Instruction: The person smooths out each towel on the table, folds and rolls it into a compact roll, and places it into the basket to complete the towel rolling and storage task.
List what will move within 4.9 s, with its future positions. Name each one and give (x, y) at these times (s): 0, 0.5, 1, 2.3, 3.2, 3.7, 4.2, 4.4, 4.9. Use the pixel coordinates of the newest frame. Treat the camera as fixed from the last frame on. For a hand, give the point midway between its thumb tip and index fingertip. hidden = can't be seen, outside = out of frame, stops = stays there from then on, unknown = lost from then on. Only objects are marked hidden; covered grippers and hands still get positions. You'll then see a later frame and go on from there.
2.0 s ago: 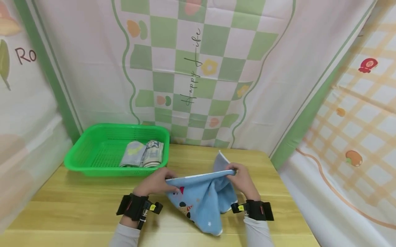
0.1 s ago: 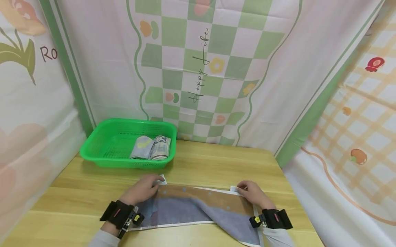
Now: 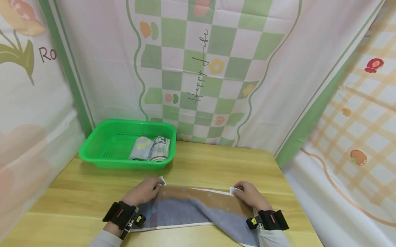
left hand: (168, 186) (165, 187) (162, 186) (166, 191) (160, 177) (159, 183) (160, 180) (160, 179) (161, 171)
right hand: (240, 193) (249, 187) (256, 182) (240, 206) (244, 183) (245, 187) (249, 191) (249, 190) (255, 183)

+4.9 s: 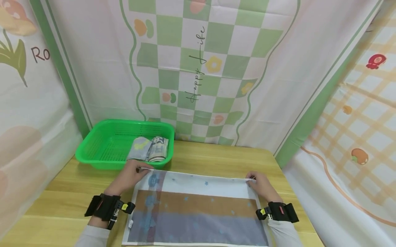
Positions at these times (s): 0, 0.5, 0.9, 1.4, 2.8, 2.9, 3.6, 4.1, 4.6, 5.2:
blue panda towel: (198, 208) (196, 188) (195, 195) (193, 195) (193, 197) (194, 196) (202, 192) (209, 191) stops
left hand: (158, 172) (155, 159) (147, 184) (144, 202) (160, 189) (162, 190) (172, 184) (179, 185) (177, 182) (175, 182)
right hand: (254, 183) (258, 171) (254, 197) (256, 214) (235, 195) (234, 196) (242, 192) (250, 193) (251, 192) (259, 190)

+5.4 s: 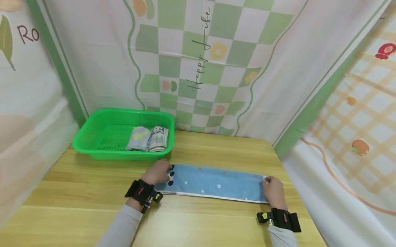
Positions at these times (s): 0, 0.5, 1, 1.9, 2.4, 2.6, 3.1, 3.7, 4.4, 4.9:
blue panda towel: (212, 183) (212, 183) (212, 183) (214, 184) (215, 185) (215, 185) (210, 185) (191, 184) (191, 180) (187, 179)
left hand: (176, 175) (176, 175) (177, 177) (178, 176) (182, 176) (184, 173) (191, 167) (199, 168) (193, 162) (175, 164)
right hand: (270, 183) (272, 190) (270, 184) (270, 170) (260, 160) (257, 154) (238, 152) (199, 162) (197, 166) (202, 171)

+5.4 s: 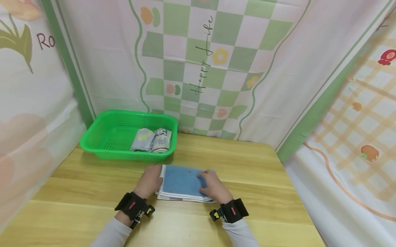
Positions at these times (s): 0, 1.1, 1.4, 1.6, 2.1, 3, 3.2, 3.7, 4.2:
blue panda towel: (186, 183) (192, 176) (194, 173) (192, 174) (192, 175) (196, 173) (193, 172) (189, 170) (192, 173)
left hand: (168, 173) (195, 181) (196, 179) (193, 176) (194, 185) (189, 188) (188, 186) (189, 181) (190, 187)
right hand: (204, 185) (208, 190) (203, 188) (199, 190) (203, 204) (198, 192) (197, 189) (200, 189) (198, 185)

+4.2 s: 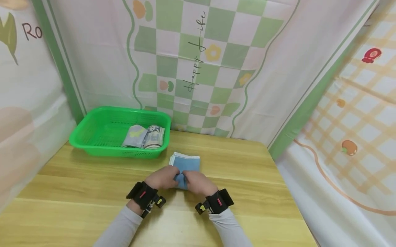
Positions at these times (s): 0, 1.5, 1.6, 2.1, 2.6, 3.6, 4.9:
blue panda towel: (184, 169) (181, 175) (180, 174) (182, 178) (178, 178) (182, 184) (128, 122)
left hand: (182, 183) (186, 175) (186, 174) (186, 179) (185, 175) (185, 189) (130, 123)
right hand: (191, 182) (192, 177) (190, 179) (190, 171) (188, 178) (188, 191) (161, 128)

